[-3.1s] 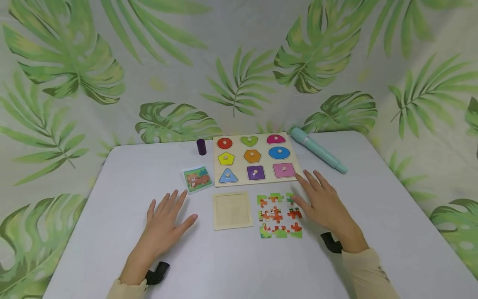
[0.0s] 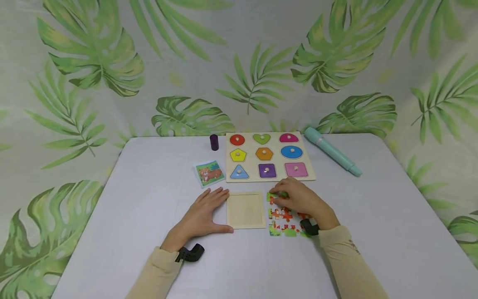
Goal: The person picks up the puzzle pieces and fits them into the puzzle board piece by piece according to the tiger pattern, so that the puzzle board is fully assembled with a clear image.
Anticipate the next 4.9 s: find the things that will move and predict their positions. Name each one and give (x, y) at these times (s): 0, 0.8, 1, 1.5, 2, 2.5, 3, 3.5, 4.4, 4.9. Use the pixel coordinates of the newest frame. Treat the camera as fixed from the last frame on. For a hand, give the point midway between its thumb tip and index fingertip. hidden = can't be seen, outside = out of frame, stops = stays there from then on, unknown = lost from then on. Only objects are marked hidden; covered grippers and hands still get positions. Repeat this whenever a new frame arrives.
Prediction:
green and orange corner puzzle piece: (273, 199) (267, 195) (265, 195) (256, 196) (247, 198) (239, 200) (234, 201) stops
right hand: (274, 197) (270, 195) (268, 194) (259, 195) (251, 196) (243, 198) (239, 198) stops

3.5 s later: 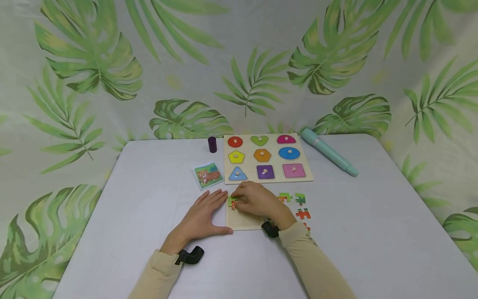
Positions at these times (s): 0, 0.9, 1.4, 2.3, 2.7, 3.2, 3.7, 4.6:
right hand: (237, 201) (237, 202) (236, 202) (240, 199) (245, 199) (249, 199) (257, 199) (275, 197)

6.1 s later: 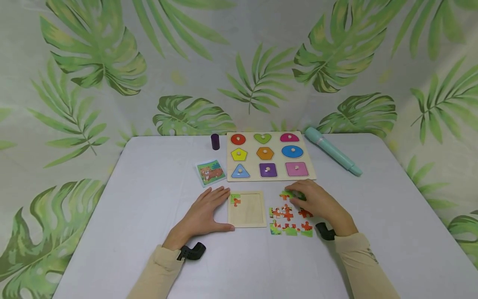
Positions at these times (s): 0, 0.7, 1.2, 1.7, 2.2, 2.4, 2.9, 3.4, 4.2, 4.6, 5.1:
green and orange edge puzzle piece: (287, 196) (287, 195) (286, 194) (287, 194) (283, 191) (279, 190) (272, 190) (262, 192) (252, 195) (249, 197) (246, 198)
right hand: (290, 195) (290, 195) (290, 194) (289, 194) (286, 191) (282, 190) (275, 191) (265, 193) (256, 195) (251, 196) (249, 197)

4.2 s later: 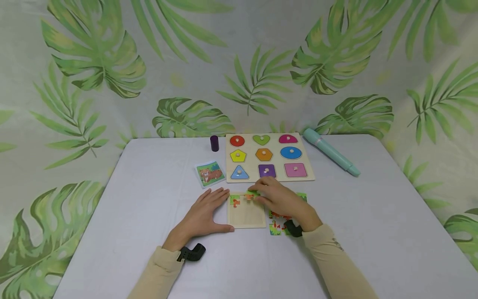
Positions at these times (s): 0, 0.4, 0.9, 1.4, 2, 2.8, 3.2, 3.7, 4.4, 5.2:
green and orange edge puzzle piece: (252, 196) (248, 198) (245, 199) stops
right hand: (255, 195) (251, 197) (248, 198) (247, 199) (247, 199) (247, 200) (246, 199) (250, 196) (259, 196) (275, 194)

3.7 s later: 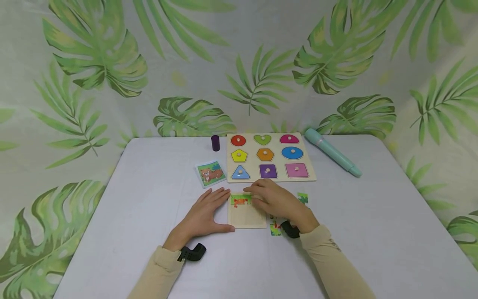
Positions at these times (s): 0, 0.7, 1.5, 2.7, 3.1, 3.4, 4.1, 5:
right hand: (251, 196) (260, 197) (276, 195) (296, 195) (300, 195) stops

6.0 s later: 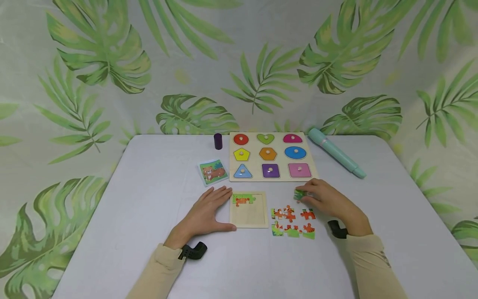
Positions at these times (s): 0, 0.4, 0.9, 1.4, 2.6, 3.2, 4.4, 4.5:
green corner puzzle piece with leaves: (299, 195) (294, 196) (290, 197) (283, 197) (270, 198) (264, 199) (257, 200) (256, 201)
right hand: (302, 195) (298, 196) (293, 196) (287, 196) (273, 196) (267, 199) (260, 199) (260, 199)

